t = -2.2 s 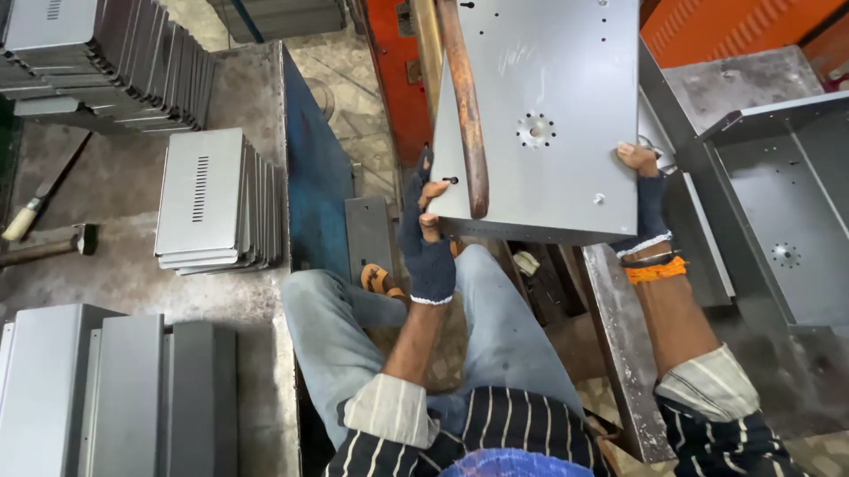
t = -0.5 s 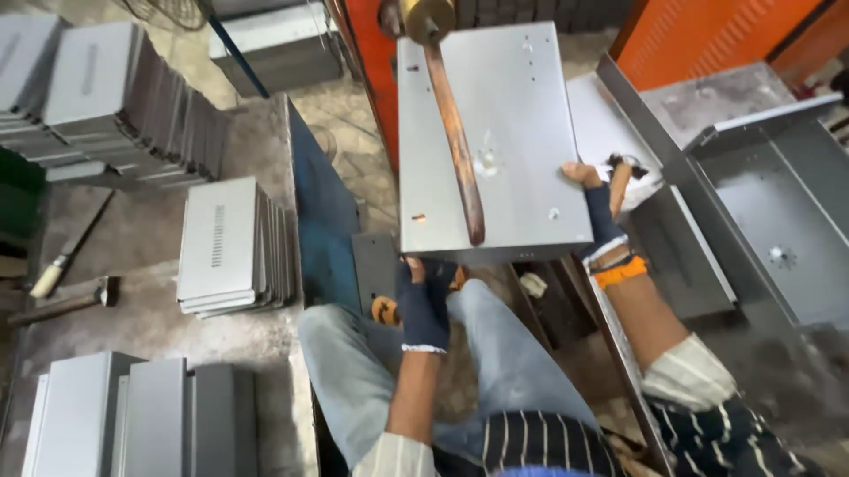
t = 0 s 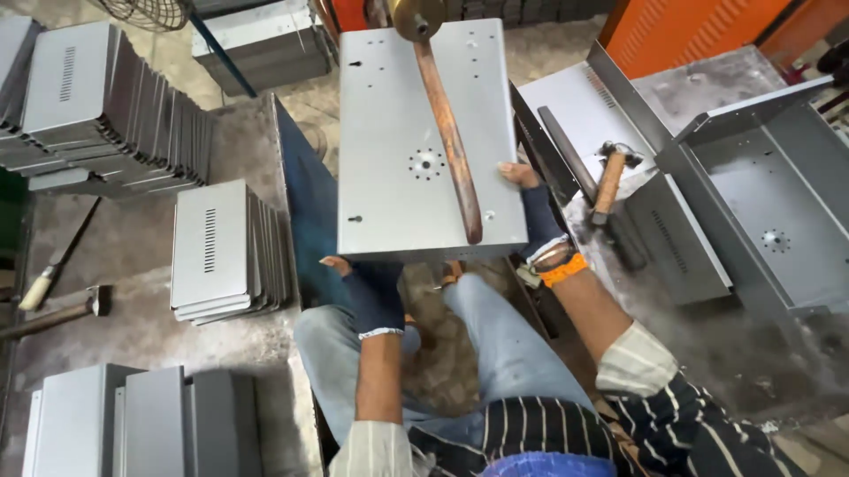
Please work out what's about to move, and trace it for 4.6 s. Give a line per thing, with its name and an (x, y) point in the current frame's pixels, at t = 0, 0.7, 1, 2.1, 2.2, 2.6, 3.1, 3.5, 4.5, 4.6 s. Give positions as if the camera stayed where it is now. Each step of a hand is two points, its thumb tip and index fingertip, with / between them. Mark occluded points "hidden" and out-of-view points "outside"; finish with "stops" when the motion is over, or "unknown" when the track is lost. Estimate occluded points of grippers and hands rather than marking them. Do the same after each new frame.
gray metal enclosure with vented ends: (427, 146) (484, 138) (494, 186) (471, 256) (468, 258) (470, 263) (465, 258) (474, 249) (524, 233) (526, 218)
ball-peen hammer with wooden handle: (609, 183) (609, 183) (609, 183) (554, 324) (561, 348) (554, 321) (527, 303) (538, 323) hidden hidden
left hand: (326, 264)/(360, 230) (393, 222)/(383, 213) (429, 239)/(395, 212) (419, 264)/(395, 269) (418, 263)/(398, 270) (427, 267)/(401, 272) (425, 264)/(401, 269) (428, 265)/(386, 255) (431, 245)/(407, 188) (436, 250)/(408, 185)
right hand: (514, 169)/(499, 164) (562, 171)/(514, 155) (532, 218)/(527, 214) (532, 312)/(536, 281) (539, 333)/(543, 310) (577, 305)/(553, 277) (501, 287)/(505, 273) (521, 297)/(521, 290) (495, 181)/(508, 197) (491, 173)/(515, 187)

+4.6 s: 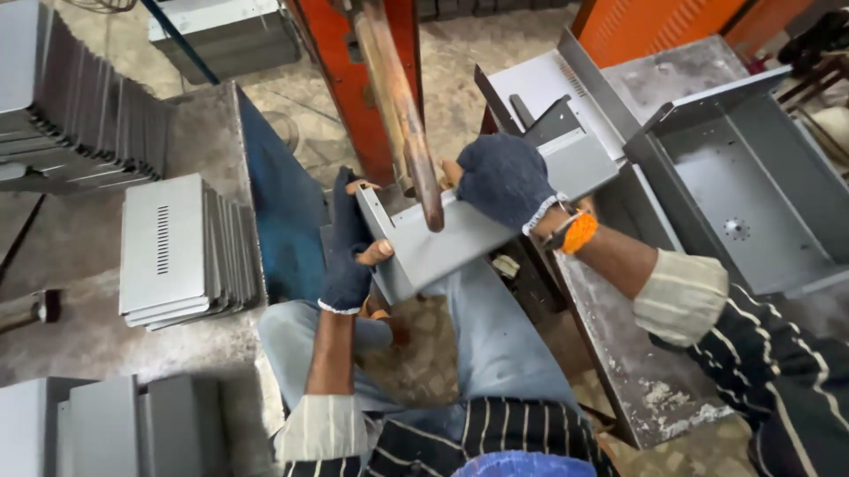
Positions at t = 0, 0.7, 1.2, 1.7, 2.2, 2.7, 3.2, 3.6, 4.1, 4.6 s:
gray metal enclosure with vented ends: (484, 212) (518, 175) (517, 166) (520, 173) (512, 159) (503, 186) (454, 305) (337, 288) (293, 201) (293, 207)
left hand: (392, 246)/(363, 179) (424, 234)/(395, 177) (420, 236)/(395, 176) (419, 246)/(399, 192) (374, 170)/(386, 172) (338, 222)/(363, 202) (329, 295)/(347, 299) (372, 229)/(347, 262) (368, 170)/(348, 186) (362, 169)/(340, 185)
right hand: (447, 166)/(473, 180) (460, 135)/(493, 156) (461, 144)/(495, 158) (464, 166)/(499, 175) (451, 136)/(484, 149) (434, 172)/(473, 182) (546, 231)/(523, 223) (467, 263)/(482, 209) (425, 249)/(438, 174) (426, 246)/(444, 169)

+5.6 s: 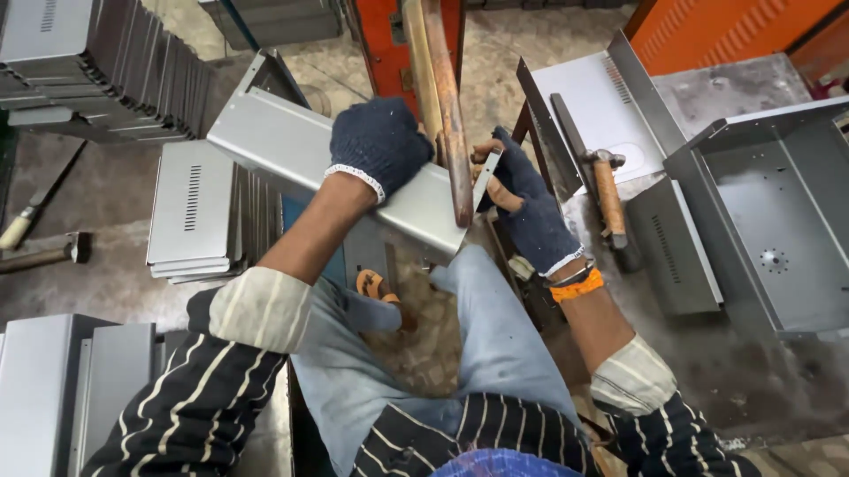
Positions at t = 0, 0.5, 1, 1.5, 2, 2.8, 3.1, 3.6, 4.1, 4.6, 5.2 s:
gray metal enclosure with vented ends: (352, 162) (346, 159) (366, 260) (393, 318) (436, 321) (496, 288) (498, 277) (662, 449) outside outside outside
ball-peen hammer with wooden handle: (608, 195) (608, 195) (607, 178) (625, 242) (598, 372) (626, 184) (621, 163) (608, 171) stops
left hand: (420, 139)/(403, 138) (423, 141)/(411, 143) (422, 195)/(401, 217) (414, 240)/(404, 267) (436, 240)/(427, 263) (402, 251)/(407, 272) (377, 253)/(380, 273) (597, 352)/(577, 380) (696, 343)/(680, 283) (698, 239)/(693, 240) (663, 236)/(661, 234)
right hand: (483, 179)/(490, 133) (485, 189)/(488, 145) (604, 184)/(639, 154) (606, 256)/(615, 257) (579, 348)/(566, 329) (614, 187)/(633, 154) (612, 182)/(629, 151) (744, 259)/(711, 270) outside (792, 196)/(833, 169) (740, 190)/(776, 158)

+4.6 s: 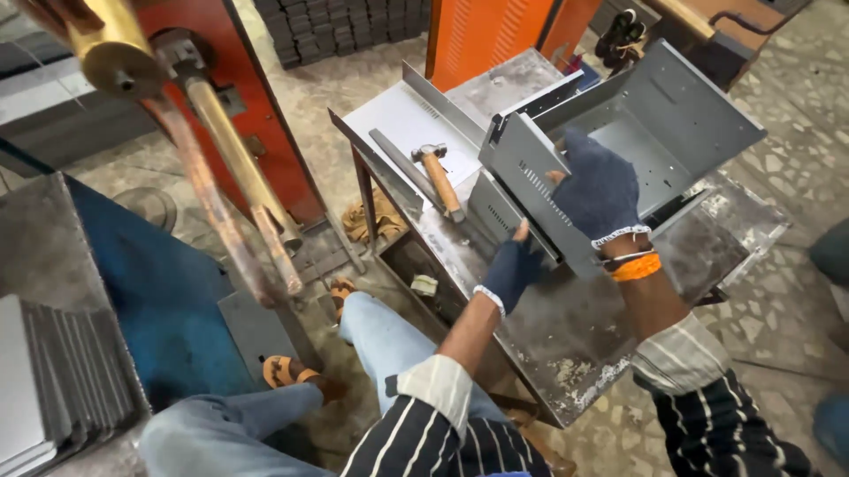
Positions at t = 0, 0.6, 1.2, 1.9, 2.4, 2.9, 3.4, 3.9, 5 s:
gray metal enclosure with vented ends: (630, 152) (590, 171) (462, 252) stops
gray folded sheet-metal chassis with keyholes: outside outside outside outside outside outside (370, 218) (326, 245) (329, 246)
gray vented metal end panel: (13, 378) (13, 378) (13, 378) (13, 378) (13, 378) (13, 378) (13, 378) (13, 378) (180, 411)
left hand: (526, 224)/(528, 223) (501, 231)/(504, 228) outside outside outside outside (390, 308)/(390, 300) (218, 354)/(255, 364) (178, 380)/(208, 361)
right hand: (548, 177)/(561, 149) (504, 190)/(512, 159) outside/(198, 476) outside outside (293, 363)/(298, 320) (414, 283)/(404, 262) (361, 341)/(356, 316) (368, 335)/(364, 310)

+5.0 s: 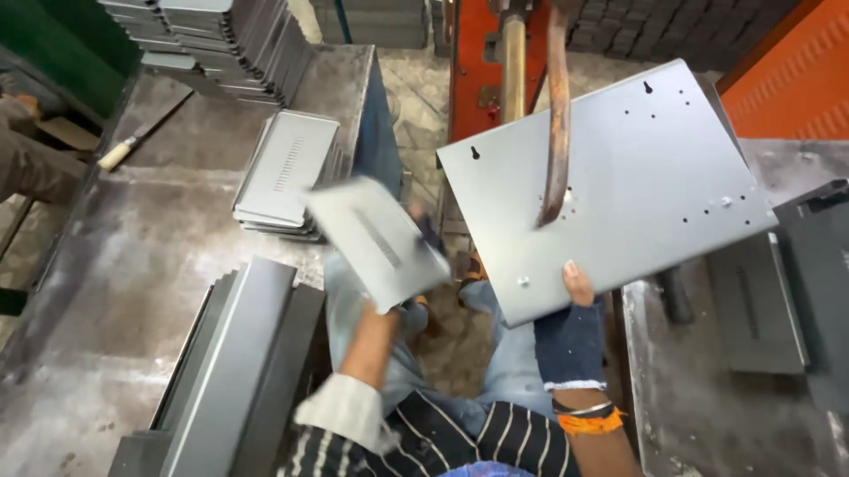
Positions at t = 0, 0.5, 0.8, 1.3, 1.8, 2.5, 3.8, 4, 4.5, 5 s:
gray folded sheet-metal chassis with keyholes: (604, 192) (609, 190) (599, 184) (594, 183) (607, 126) (640, 105) (609, 152) (625, 141) (630, 124) (642, 117)
gray vented metal end panel: (378, 242) (425, 229) (432, 250) (461, 226) (477, 176) (504, 156) (560, 259) (579, 251) (587, 241) (602, 238)
left hand: (385, 220)/(414, 222) (419, 244)/(444, 234) (437, 266)/(456, 277) (449, 224)/(471, 225) (518, 257)/(467, 176) (543, 234)/(491, 147) (484, 205)/(484, 167) (505, 206)/(506, 169) (508, 193)/(520, 178) (518, 196)/(515, 162)
right hand: (557, 288)/(565, 266) (573, 274)/(567, 258) (570, 279)/(565, 261) (566, 268)/(560, 254) (578, 190)/(575, 182) (612, 174)/(593, 163) (680, 204)/(697, 158) (699, 189)/(665, 180) (704, 184)/(684, 175) (720, 180)/(699, 179)

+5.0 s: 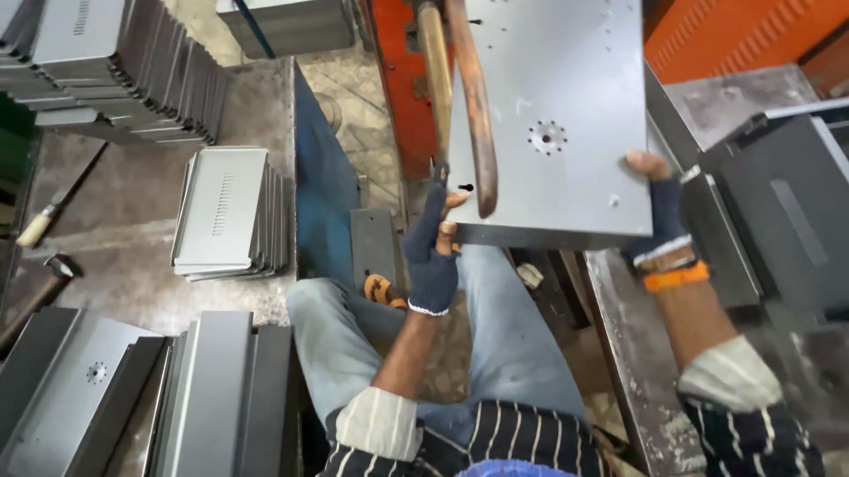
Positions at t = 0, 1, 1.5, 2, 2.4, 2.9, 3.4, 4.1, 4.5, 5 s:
gray folded sheet-metal chassis with keyholes: (550, 119) (521, 129) (466, 132) (432, 132) (496, 134) (524, 236) (577, 168) (579, 177) (584, 171) (595, 197)
gray vented metal end panel: (544, 238) (530, 245) (462, 249) (413, 244) (490, 248) (444, 237) (467, 233) (463, 244) (460, 225) (470, 254)
left hand: (448, 220)/(440, 183) (428, 244)/(402, 209) (372, 240)/(361, 214) (332, 232)/(345, 231) (410, 232)/(383, 201) (454, 195)/(414, 154) (477, 239)/(449, 177) (469, 244)/(447, 189) (473, 223)/(451, 177) (398, 206)/(456, 193)
right hand: (641, 160)/(622, 160) (601, 154)/(581, 154) (549, 172)/(537, 166) (518, 173)/(505, 172) (575, 184)/(551, 157) (497, 185)/(504, 183) (499, 170)/(526, 183) (507, 195)/(521, 194) (504, 177)/(517, 180) (515, 206)/(534, 205)

